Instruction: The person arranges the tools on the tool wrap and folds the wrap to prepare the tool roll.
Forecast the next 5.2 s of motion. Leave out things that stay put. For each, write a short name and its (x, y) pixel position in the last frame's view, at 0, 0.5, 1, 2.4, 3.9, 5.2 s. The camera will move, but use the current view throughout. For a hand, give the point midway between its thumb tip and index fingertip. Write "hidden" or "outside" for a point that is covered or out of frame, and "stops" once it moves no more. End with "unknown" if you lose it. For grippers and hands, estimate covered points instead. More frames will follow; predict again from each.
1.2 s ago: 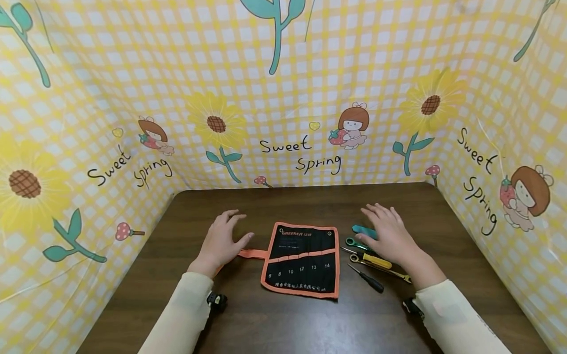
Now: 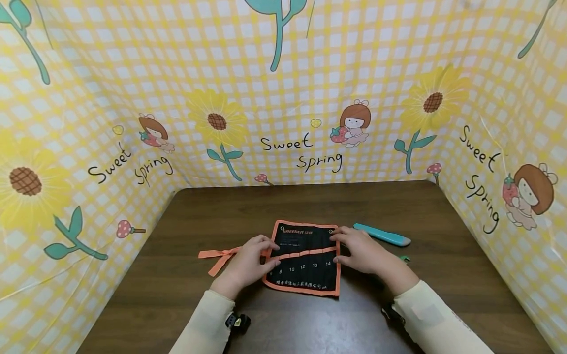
black tool wrap with orange trim: (303, 257) (304, 257) (301, 255) (298, 253) (292, 256) (289, 253)
right hand: (321, 248) (321, 258) (319, 260) (315, 261) (311, 258) (313, 268)

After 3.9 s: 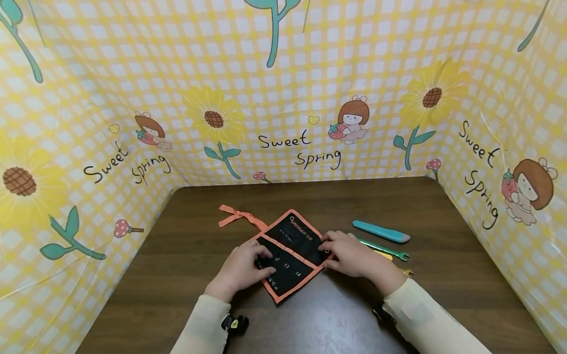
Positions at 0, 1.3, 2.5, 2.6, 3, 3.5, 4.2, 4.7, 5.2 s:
left hand: (264, 262) (265, 255) (290, 276) stops
right hand: (310, 256) (312, 265) (325, 254) (329, 250) (351, 233) (373, 225) (380, 230) (379, 233) (379, 235)

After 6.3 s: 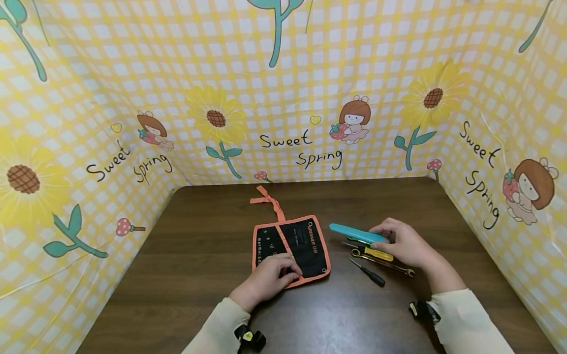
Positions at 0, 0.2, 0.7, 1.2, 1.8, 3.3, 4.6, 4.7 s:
teal utility knife: (361, 235) (355, 240) (342, 250) (339, 259) (337, 266) (324, 275) stops
right hand: (359, 239) (354, 242) (343, 250) (338, 257) (334, 262) (323, 272) (333, 271) (332, 271)

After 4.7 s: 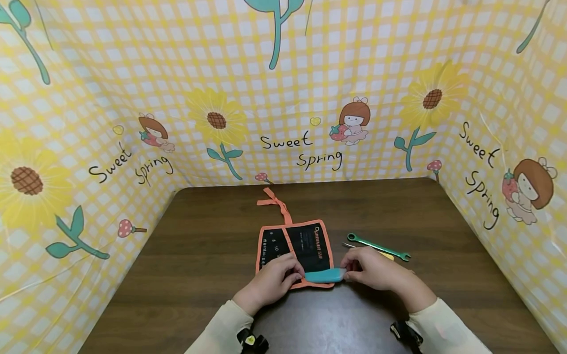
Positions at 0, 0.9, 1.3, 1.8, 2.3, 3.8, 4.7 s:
right hand: (332, 272) (323, 273) (318, 274) (314, 274) (311, 274) (308, 276) (312, 272)

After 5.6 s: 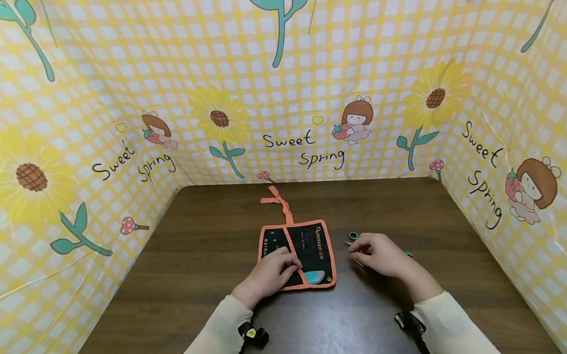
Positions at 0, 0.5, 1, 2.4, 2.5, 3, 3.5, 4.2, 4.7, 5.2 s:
green wrench: (355, 236) (355, 236) (355, 236) (355, 236) (355, 236) (381, 244) (381, 241) stops
right hand: (340, 252) (355, 244) (372, 239) (385, 250) (385, 251) (386, 252) (386, 246) (386, 241) (383, 239) (383, 237)

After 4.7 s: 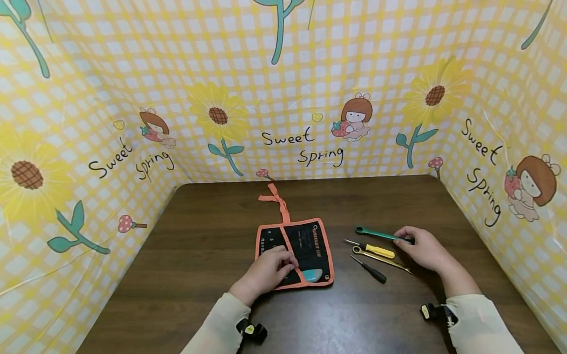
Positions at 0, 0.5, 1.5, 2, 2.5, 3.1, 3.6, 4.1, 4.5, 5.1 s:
green wrench: (385, 236) (385, 234) (372, 234) (361, 237) (348, 240) (335, 245) (328, 251) (326, 253) (325, 255) (320, 257)
right hand: (382, 237) (382, 235) (370, 236) (360, 238) (348, 240) (334, 245) (327, 248) (325, 251) (325, 253) (321, 256)

